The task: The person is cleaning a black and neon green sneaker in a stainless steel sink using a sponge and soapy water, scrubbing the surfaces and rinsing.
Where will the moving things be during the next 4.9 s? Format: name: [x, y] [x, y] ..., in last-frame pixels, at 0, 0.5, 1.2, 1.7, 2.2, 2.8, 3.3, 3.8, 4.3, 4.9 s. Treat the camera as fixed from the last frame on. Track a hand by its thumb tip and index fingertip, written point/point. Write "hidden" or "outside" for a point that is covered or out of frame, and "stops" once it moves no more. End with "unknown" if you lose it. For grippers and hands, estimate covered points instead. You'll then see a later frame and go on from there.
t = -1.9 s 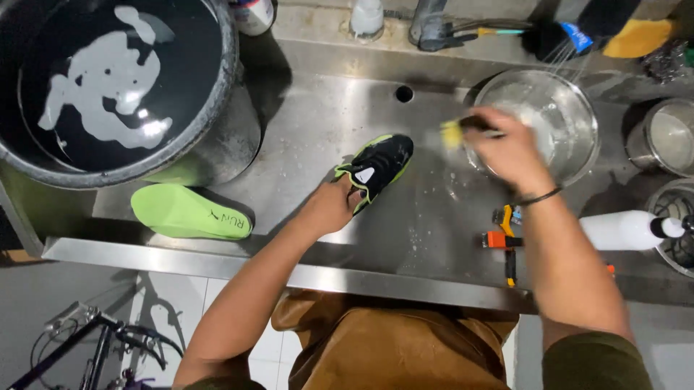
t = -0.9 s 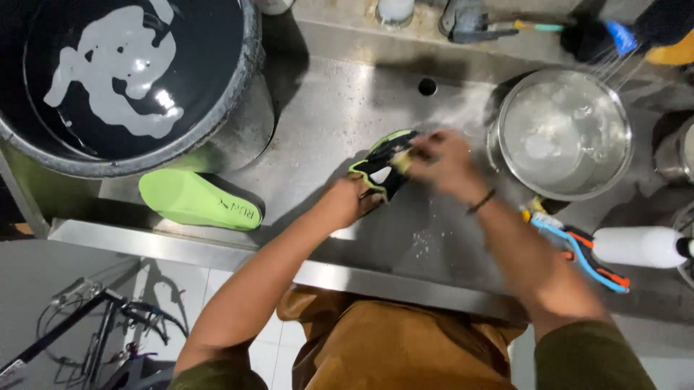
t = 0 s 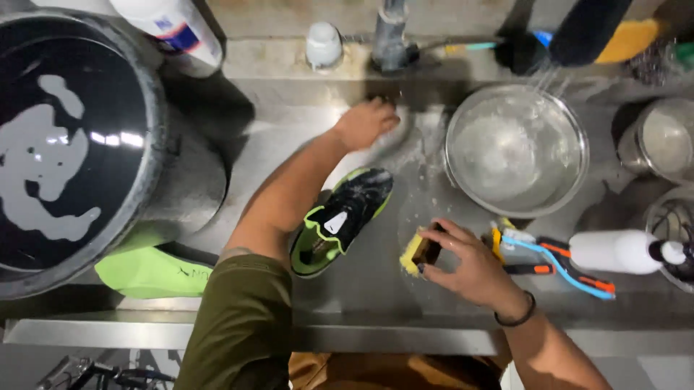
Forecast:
black and neon green sneaker: [342, 220] [342, 220] [338, 224] [343, 221] [328, 221] [336, 226] [324, 252] [345, 241] [334, 251] [341, 238]
wooden brush with yellow bristles: [422, 250] [498, 187] [348, 194] [366, 166] [346, 226] [373, 193] [339, 222] [392, 164] [333, 219] [390, 176]
left hand: [391, 133]/[395, 123] [367, 137]/[385, 140] [328, 240]/[323, 243] [332, 250]/[329, 245] [323, 255]/[312, 245] [330, 264]/[324, 248] [340, 283]/[341, 292] [354, 282]/[356, 293] [360, 287]/[360, 296] [353, 281]/[347, 290]
right hand: [424, 267]/[418, 232] [494, 200]/[491, 183] [338, 193]/[337, 175] [349, 176]/[365, 157] [343, 239]/[341, 215] [364, 202]/[377, 188] [334, 239]/[328, 215] [370, 168]/[403, 149] [318, 241]/[321, 216] [376, 179]/[396, 170]

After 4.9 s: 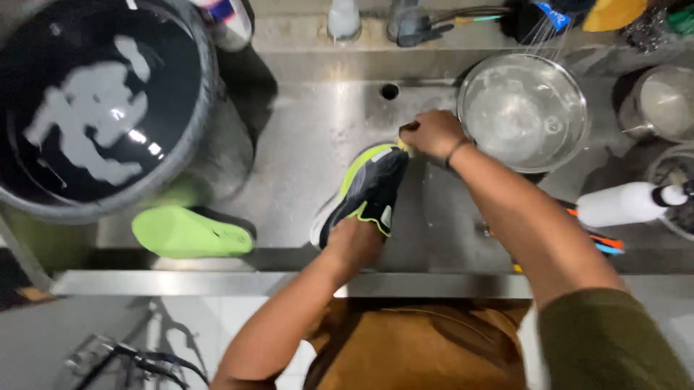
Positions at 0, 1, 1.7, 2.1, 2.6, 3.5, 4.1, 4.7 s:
black and neon green sneaker: [363, 196] [359, 186] [350, 188] [340, 169] [356, 193] [347, 198] [350, 208] [347, 214]
wooden brush with yellow bristles: [409, 135] [395, 153] [389, 165] [383, 144] [501, 122] [392, 136] [379, 162] [355, 194]
left hand: [374, 237]/[369, 247] [342, 219]/[343, 218] [340, 196]/[334, 210] [319, 173]/[316, 183] [327, 189]/[326, 198] [324, 217]/[320, 208] [336, 219]/[327, 217] [347, 212]/[355, 203]
right hand: [397, 137]/[414, 131] [384, 160]/[391, 152] [381, 176]/[384, 165] [376, 158]/[377, 139] [488, 131]/[504, 112] [387, 149]/[390, 132] [374, 172]/[372, 152] [352, 212]/[346, 181]

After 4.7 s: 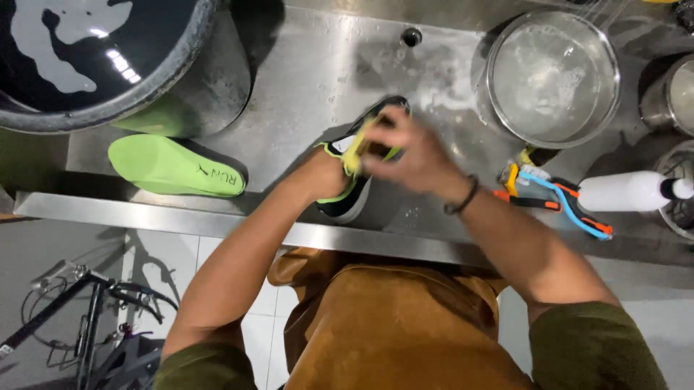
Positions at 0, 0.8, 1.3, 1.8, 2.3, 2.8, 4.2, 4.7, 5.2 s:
black and neon green sneaker: [349, 168] [363, 157] [371, 156] [363, 171] [372, 156] [377, 153] [374, 154] [361, 159] [378, 148]
wooden brush with yellow bristles: [367, 145] [382, 131] [415, 86] [360, 130] [405, 123] [415, 121] [432, 115] [375, 158] [526, 81]
left hand: [350, 165]/[360, 157] [368, 173]/[360, 183] [377, 194]/[380, 190] [370, 188]/[369, 198] [371, 172]/[363, 178] [365, 180]/[360, 180] [366, 167]/[357, 183] [366, 164]/[360, 173] [360, 164]/[353, 161]
right hand: [360, 165]/[358, 130] [376, 137]/[373, 117] [411, 93]/[424, 96] [338, 144]/[353, 132] [395, 124]/[401, 114] [406, 127]/[410, 106] [423, 124]/[431, 104] [365, 178]/[360, 150] [512, 86]/[523, 80]

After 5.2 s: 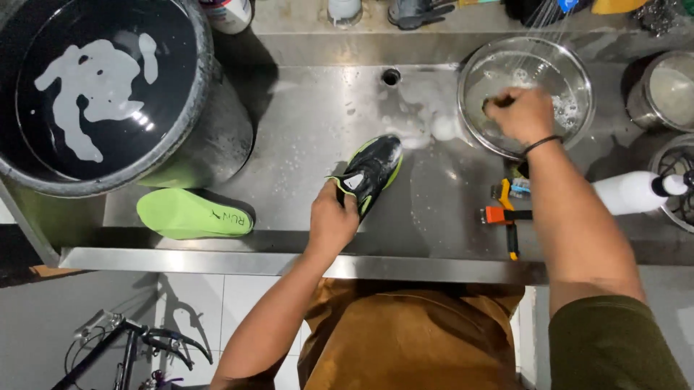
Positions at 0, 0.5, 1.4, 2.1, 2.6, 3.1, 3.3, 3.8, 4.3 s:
black and neon green sneaker: [365, 179] [353, 194] [361, 190] [365, 179] [361, 178] [350, 184] [345, 187] stops
wooden brush with yellow bristles: [499, 104] [364, 163] [356, 140] [514, 108] [415, 140] [394, 147] [398, 150] [416, 132] [470, 102]
left hand: [350, 195]/[344, 192] [355, 195]/[346, 196] [365, 197]/[362, 185] [360, 188]/[342, 164] [347, 191]/[340, 195] [340, 193]/[339, 191] [356, 180]/[351, 162] [369, 192]/[351, 155] [352, 186]/[357, 163]
right hand: [487, 110]/[497, 104] [357, 167]/[354, 153] [347, 143]/[362, 150] [504, 110]/[511, 106] [406, 144]/[415, 132] [386, 149]/[392, 136] [388, 154]/[395, 140] [407, 140]/[414, 120] [468, 109]/[474, 89]

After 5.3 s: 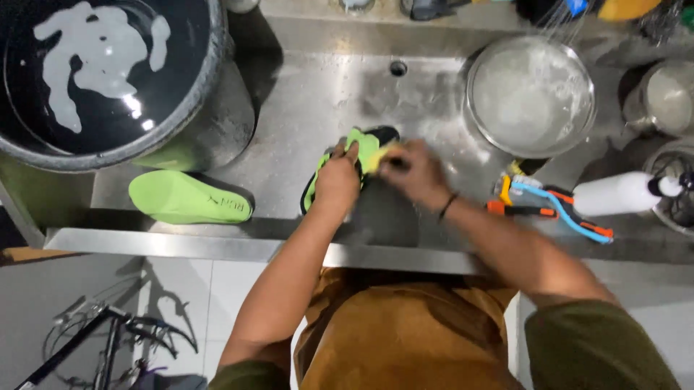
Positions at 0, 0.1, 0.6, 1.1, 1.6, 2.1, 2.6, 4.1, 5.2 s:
black and neon green sneaker: [351, 168] [352, 167] [354, 171] [353, 171] [357, 167] [355, 167] [355, 171] [339, 179] [352, 170]
wooden brush with yellow bristles: [388, 160] [413, 137] [382, 154] [390, 159] [417, 138] [376, 163] [427, 133] [358, 159] [477, 83]
left hand: [349, 170]/[354, 142] [351, 173]/[354, 141] [347, 185]/[356, 142] [346, 191]/[365, 144] [345, 184]/[363, 144] [346, 181]/[362, 142] [344, 178]/[358, 143] [358, 182]/[341, 171] [360, 180]/[348, 159]
right hand: [380, 169]/[385, 157] [404, 144]/[417, 130] [377, 169]/[384, 151] [385, 163]/[387, 149] [411, 145]/[421, 131] [374, 178]/[376, 163] [414, 143]/[423, 133] [353, 164]/[347, 146] [460, 97]/[475, 78]

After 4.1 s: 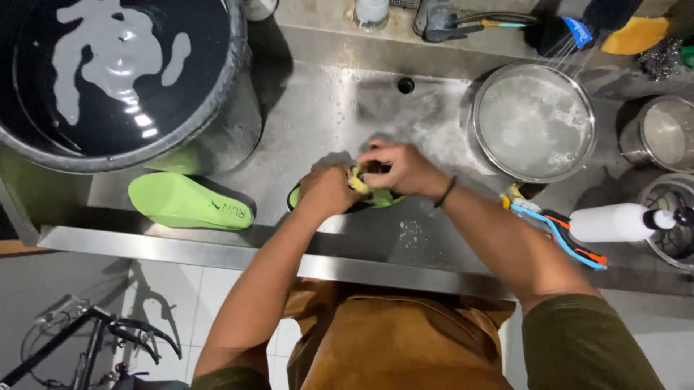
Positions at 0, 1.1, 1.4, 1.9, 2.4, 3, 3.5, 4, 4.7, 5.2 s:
black and neon green sneaker: [347, 193] [360, 185] [364, 180] [360, 171] stops
wooden brush with yellow bristles: [367, 174] [488, 107] [517, 127] [395, 202] [398, 161] [410, 152] [397, 189] [398, 181] [398, 200] [397, 178]
left hand: [366, 197]/[349, 185] [368, 195]/[357, 173] [373, 188]/[394, 149] [375, 182]/[378, 162] [380, 167]/[372, 166] [371, 168]/[367, 173] [373, 162]/[372, 166] [378, 162]/[372, 160] [380, 167]/[374, 155] [380, 163]/[372, 165]
right hand: [362, 179]/[357, 160] [471, 120]/[486, 103] [505, 136]/[519, 120] [388, 221]/[384, 188] [389, 187]/[393, 158] [397, 180]/[410, 149] [394, 219]/[397, 191] [391, 199]/[398, 183] [402, 228]/[400, 201] [389, 213]/[397, 204]

